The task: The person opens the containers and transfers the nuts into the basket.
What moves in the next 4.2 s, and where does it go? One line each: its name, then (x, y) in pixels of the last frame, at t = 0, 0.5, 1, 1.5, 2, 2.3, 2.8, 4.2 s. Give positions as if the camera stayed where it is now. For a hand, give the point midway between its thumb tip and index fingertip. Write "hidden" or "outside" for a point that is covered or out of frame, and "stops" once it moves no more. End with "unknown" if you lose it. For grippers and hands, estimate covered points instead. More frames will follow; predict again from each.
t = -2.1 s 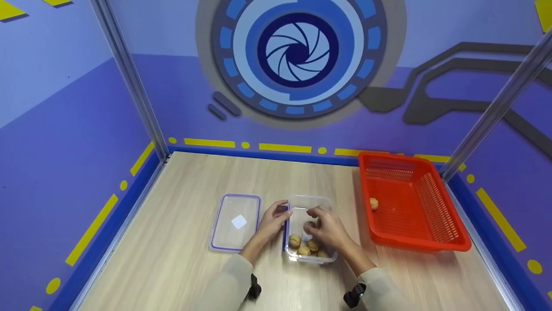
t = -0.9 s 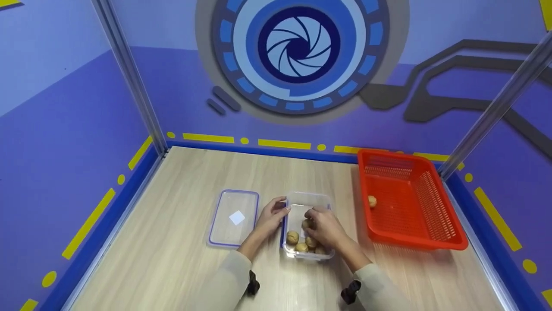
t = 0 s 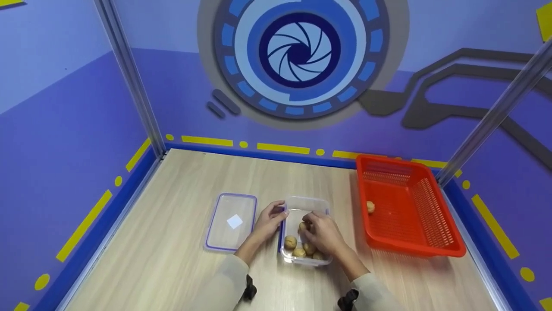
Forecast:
walnut: (304, 227) (303, 226) (303, 225) (304, 225) (304, 225) (303, 224) (304, 224) (349, 198)
right hand: (306, 228) (305, 229) (305, 228) (305, 227) (305, 228) (305, 227) (306, 227) (352, 201)

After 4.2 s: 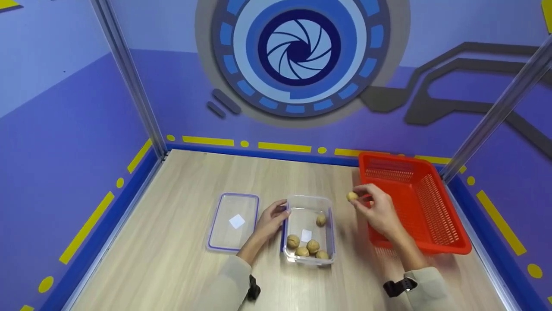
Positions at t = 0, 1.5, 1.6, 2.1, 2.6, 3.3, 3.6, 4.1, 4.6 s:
walnut: (352, 196) (390, 197) (390, 197) (391, 197) (391, 197) (406, 213) (413, 221) (426, 235) (426, 235)
right hand: (355, 199) (393, 198) (393, 198) (393, 198) (394, 198) (393, 196) (392, 192) (364, 190) (332, 201)

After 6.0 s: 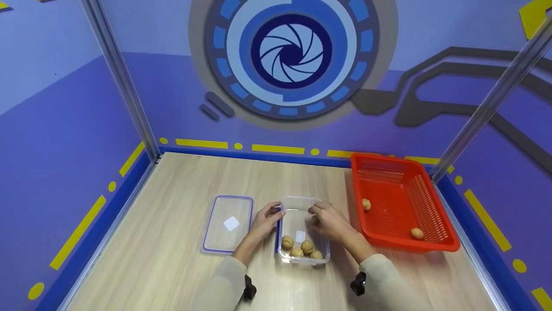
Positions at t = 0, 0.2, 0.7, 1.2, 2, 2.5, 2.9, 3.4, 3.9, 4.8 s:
walnut: (315, 221) (315, 220) (314, 221) (315, 222) (313, 220) (320, 209) (342, 199) (374, 194) (377, 201) (375, 203)
right hand: (313, 222) (314, 223) (314, 223) (315, 222) (315, 221) (321, 212) (343, 201) (377, 195) (380, 202) (379, 205)

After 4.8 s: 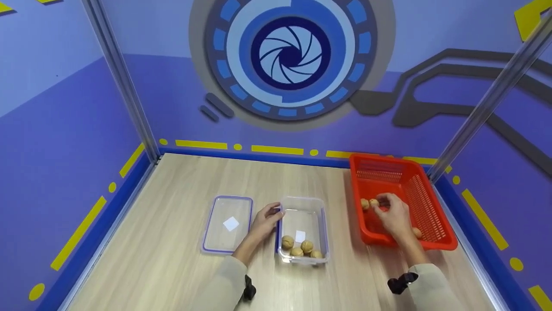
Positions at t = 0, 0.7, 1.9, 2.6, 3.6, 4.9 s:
walnut: (373, 203) (365, 216) stops
right hand: (377, 205) (375, 204) (310, 218) (291, 234) (288, 241) (289, 242)

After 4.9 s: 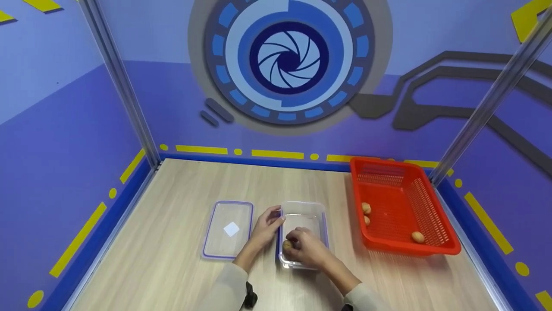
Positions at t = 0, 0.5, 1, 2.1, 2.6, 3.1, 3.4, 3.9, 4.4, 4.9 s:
walnut: (287, 245) (288, 243) (288, 240) (335, 204) (367, 194) (378, 198) (378, 201) (378, 200) (412, 213) (412, 213)
right hand: (289, 247) (290, 245) (291, 243) (338, 214) (370, 203) (382, 205) (382, 209) (382, 209) (383, 209) (382, 205)

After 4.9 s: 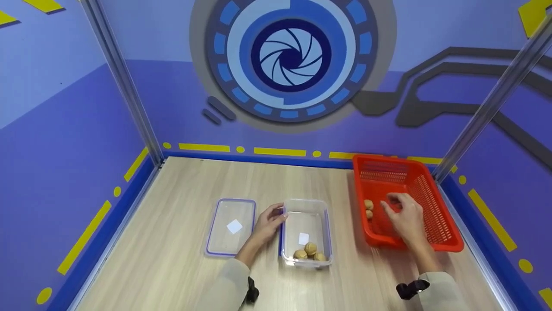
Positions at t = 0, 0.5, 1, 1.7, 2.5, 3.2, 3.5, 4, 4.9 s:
walnut: (310, 248) (310, 248) (310, 248) (310, 248) (310, 248) (310, 245) (309, 245) (311, 243) (318, 224)
right hand: (385, 202) (355, 207) (324, 225) (306, 239) (306, 244) (306, 247) (307, 248) (308, 246) (315, 227)

